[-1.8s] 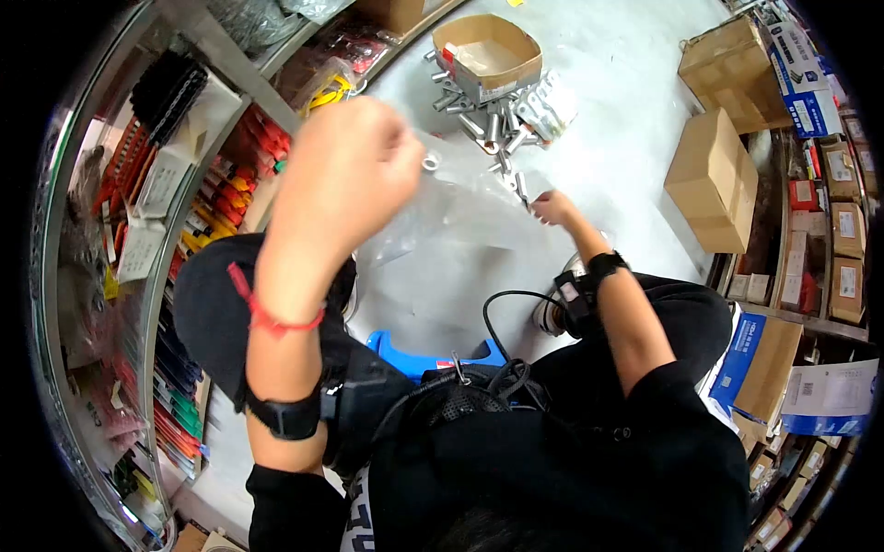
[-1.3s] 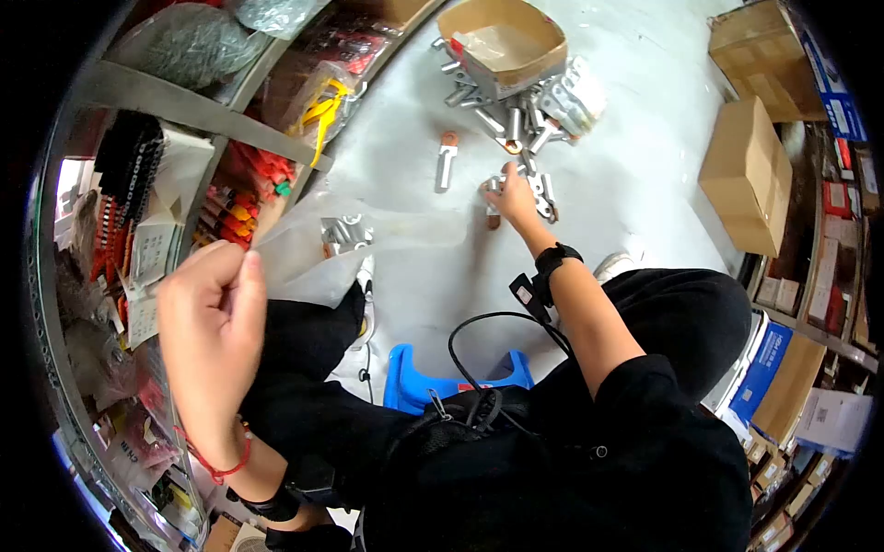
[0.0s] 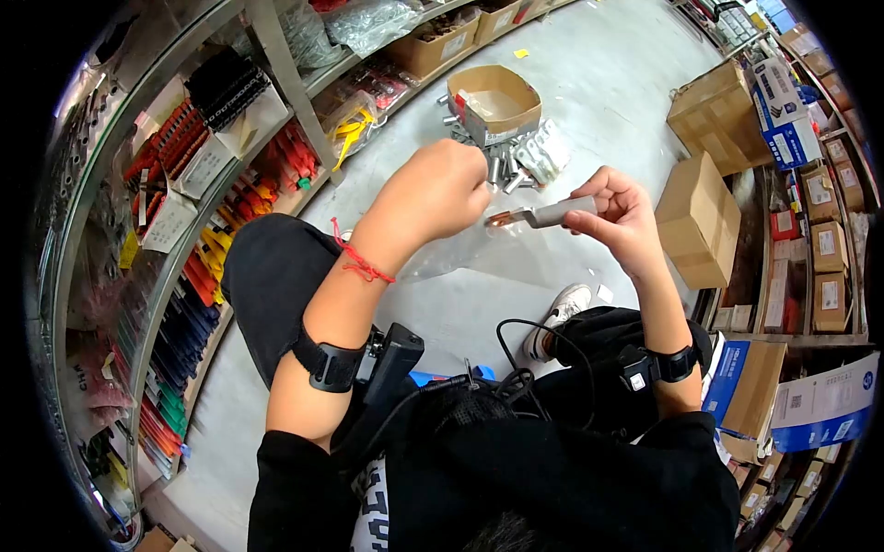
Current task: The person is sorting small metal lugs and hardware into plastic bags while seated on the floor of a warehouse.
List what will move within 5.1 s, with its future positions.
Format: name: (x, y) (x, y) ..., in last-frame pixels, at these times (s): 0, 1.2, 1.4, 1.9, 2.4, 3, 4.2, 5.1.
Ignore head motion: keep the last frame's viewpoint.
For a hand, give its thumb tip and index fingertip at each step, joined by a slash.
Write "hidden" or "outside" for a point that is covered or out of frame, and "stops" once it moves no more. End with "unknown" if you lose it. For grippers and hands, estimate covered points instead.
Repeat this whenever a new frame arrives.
clear plastic bag: (470, 246) (508, 239) (501, 208) (476, 153) (458, 170) (491, 247) (513, 259) (566, 192)
copper-tipped metal lug: hidden hidden hidden (520, 221) (533, 190) (527, 195) hidden hidden
left hand: (480, 186)/(464, 187) (492, 184)/(467, 192) (468, 152)/(434, 174) (433, 144)/(409, 155) (446, 160)/(419, 173) (474, 179)/(457, 188) (499, 218)/(462, 211) (506, 189)/(506, 176)
right hand: (569, 219)/(578, 200) (592, 177)/(582, 173) (556, 230)/(552, 229) (517, 227)/(525, 214) (535, 195)/(532, 184) (544, 209)/(538, 186) (549, 220)/(570, 241) (613, 182)/(604, 202)

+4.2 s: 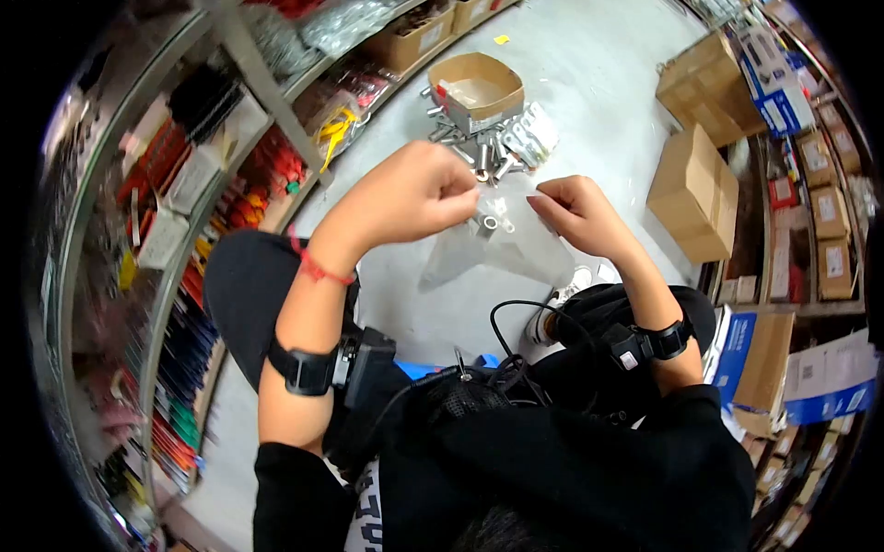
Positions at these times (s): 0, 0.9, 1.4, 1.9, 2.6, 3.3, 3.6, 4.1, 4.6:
clear plastic bag: (495, 241) (545, 168) (529, 176) (512, 195) (467, 253) (457, 252) (455, 241) (450, 243) (442, 255)
copper-tipped metal lug: hidden hidden hidden hidden hidden hidden (494, 211) (487, 209) (451, 226)
left hand: (473, 200)/(435, 197) (482, 171)/(480, 158) (465, 186)/(467, 175) (478, 179)/(483, 146) (454, 227)/(447, 223) (431, 231)/(423, 234) (431, 226)/(424, 229) (426, 219)/(416, 221) (418, 218)/(410, 216)
right hand: (531, 199)/(556, 219) (595, 154)/(587, 176) (577, 163)/(570, 168) (549, 177)/(547, 201) (491, 218)/(498, 235) (490, 216)/(495, 223) (507, 232)/(505, 222) (490, 213)/(497, 214) (464, 225)/(480, 219)

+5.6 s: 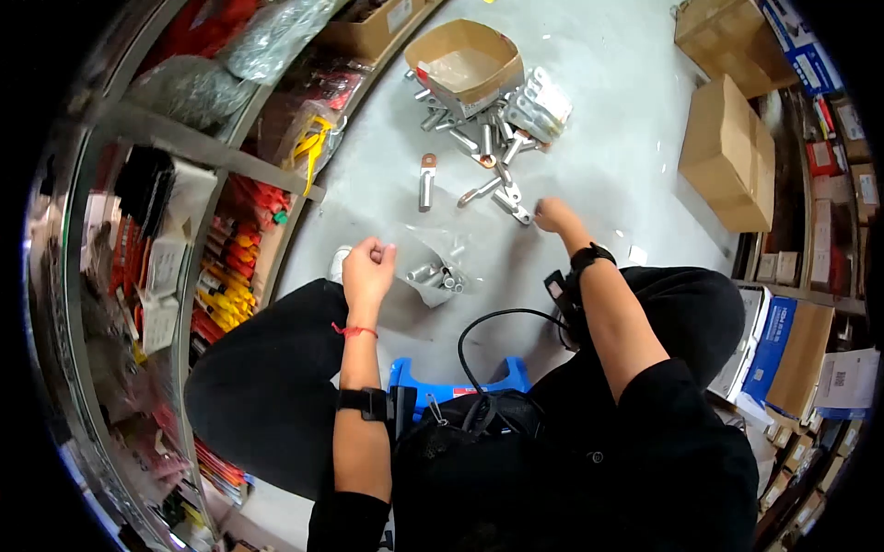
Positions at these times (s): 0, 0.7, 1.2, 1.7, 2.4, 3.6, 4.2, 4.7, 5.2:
clear plastic bag: (438, 269) (442, 266) (440, 281) (432, 285) (443, 267) (428, 272) (433, 292) (431, 293) (436, 277)
copper-tipped metal lug: (512, 208) (501, 186) (371, 356) (375, 359) hidden hidden hidden hidden hidden
copper-tipped metal lug: (479, 192) (479, 192) (479, 192) (479, 192) (479, 192) (428, 235) (434, 277) (423, 278) hidden
left hand: (393, 247)/(385, 256) (414, 252)/(404, 258) (407, 253)/(401, 255) (403, 258)/(399, 257) (416, 255)/(412, 259) (401, 248)/(397, 250) (413, 257)/(408, 261) (410, 254)/(405, 259) (402, 252)/(397, 258)
right hand: (539, 217)/(539, 214) (500, 203)/(505, 194) (432, 257)/(439, 233) (429, 261)/(432, 255) (532, 232)/(529, 222) (446, 223)/(456, 226) (442, 289)/(445, 278) (438, 288)/(441, 281) (521, 202)/(524, 203)

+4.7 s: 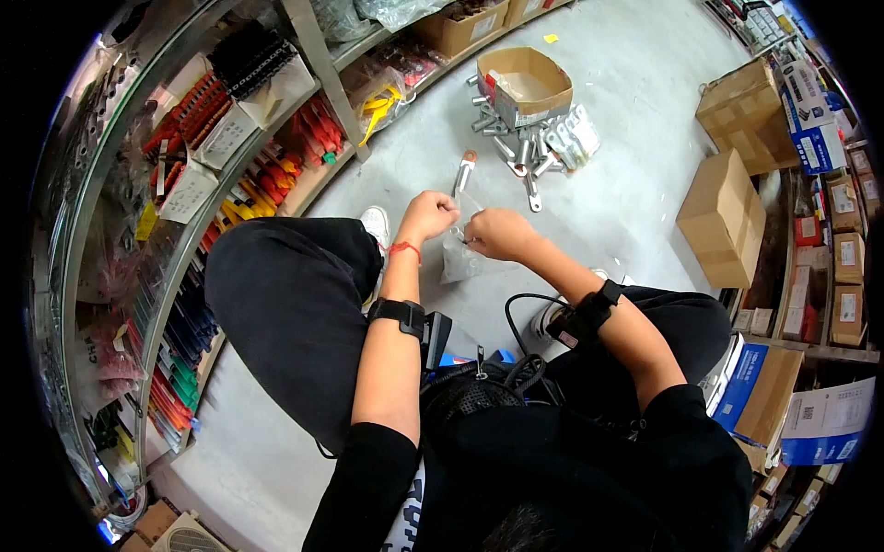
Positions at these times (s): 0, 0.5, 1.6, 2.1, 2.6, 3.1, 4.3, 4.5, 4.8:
clear plastic bag: (464, 253) (471, 240) (474, 228) (465, 240) (468, 245) (464, 243) (474, 236) (477, 236) (479, 242)
copper-tipped metal lug: (532, 192) (532, 192) (522, 218) (496, 149) (477, 211) hidden hidden hidden hidden
left hand: (456, 213)/(449, 217) (448, 211)/(441, 215) (446, 213)/(441, 215) (447, 214)/(443, 215) (447, 216)/(444, 218) (454, 216)/(448, 216) (489, 251)/(468, 222) (486, 257)/(466, 229) (476, 256)/(462, 231)
right hand: (476, 245)/(479, 240) (547, 206)/(550, 208) (531, 220)/(532, 210) (498, 158)/(494, 143) (474, 223)/(475, 206) (495, 241)/(505, 251) (497, 207)/(474, 187) (486, 204)/(474, 192) (491, 208)/(486, 196)

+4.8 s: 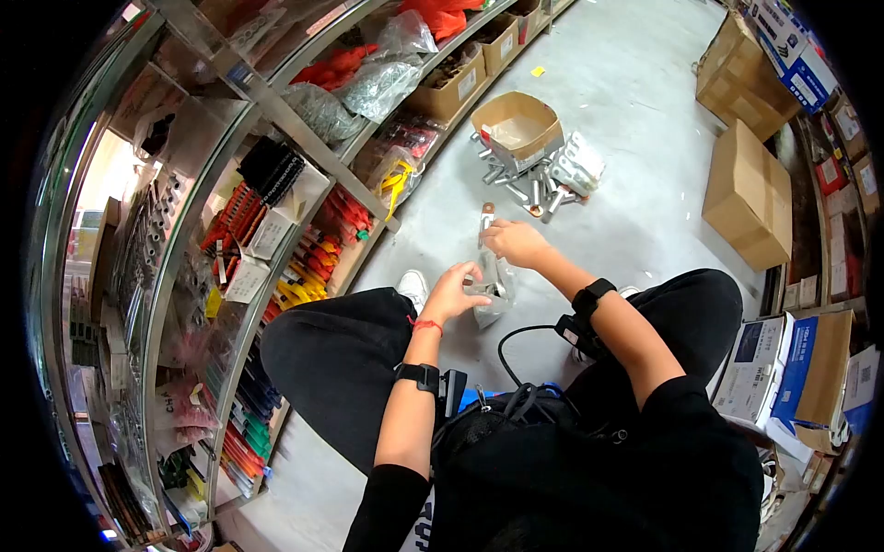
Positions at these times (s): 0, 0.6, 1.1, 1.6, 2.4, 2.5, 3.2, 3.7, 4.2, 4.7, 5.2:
clear plastic bag: (493, 287) (514, 290) (539, 296) (555, 294) (544, 295) (538, 298) (531, 299) (529, 299) (526, 299) (527, 303) (525, 308)
left hand: (490, 301)/(475, 281) (486, 296)/(478, 271) (505, 283)/(535, 271) (519, 267)/(538, 260) (498, 284)/(497, 285) (491, 290)/(490, 291) (494, 286)/(489, 283) (489, 286)/(499, 279) (489, 286)/(488, 279) (490, 283)/(488, 278) (500, 298)/(497, 294)
right hand: (500, 255)/(493, 246) (540, 277)/(543, 275) (570, 294)/(572, 293) (586, 290)/(589, 281) (581, 281)/(577, 277) (579, 287)/(579, 288) (567, 280)/(570, 279) (567, 275)/(572, 277) (571, 278)/(567, 274) (555, 296)/(555, 288) (549, 291)/(555, 287)

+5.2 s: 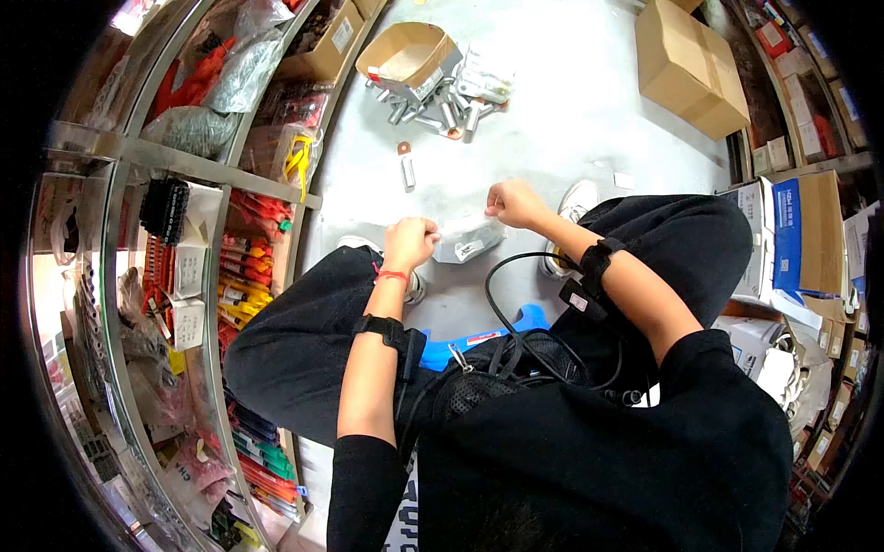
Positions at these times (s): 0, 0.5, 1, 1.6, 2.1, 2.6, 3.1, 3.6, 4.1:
clear plastic bag: (467, 240) (464, 237) (460, 234) (477, 231) (473, 172) (404, 72) (401, 98) (332, 108) (220, 9)
left hand: (436, 238)/(433, 234) (433, 235)/(424, 232) (436, 226)/(428, 218) (456, 221)/(457, 219) (455, 163)/(449, 166) (294, 51)/(324, 41) (250, 107)/(295, 76) (218, 96)/(259, 72) (149, 155)/(156, 146)
right hand: (487, 213)/(494, 206) (492, 227)/(487, 210) (492, 218)/(490, 212) (492, 206)/(493, 204) (505, 167)/(509, 161) (520, 70)/(447, 83) (501, 128)/(446, 117) (420, 81)/(373, 110) outside/(234, 18)

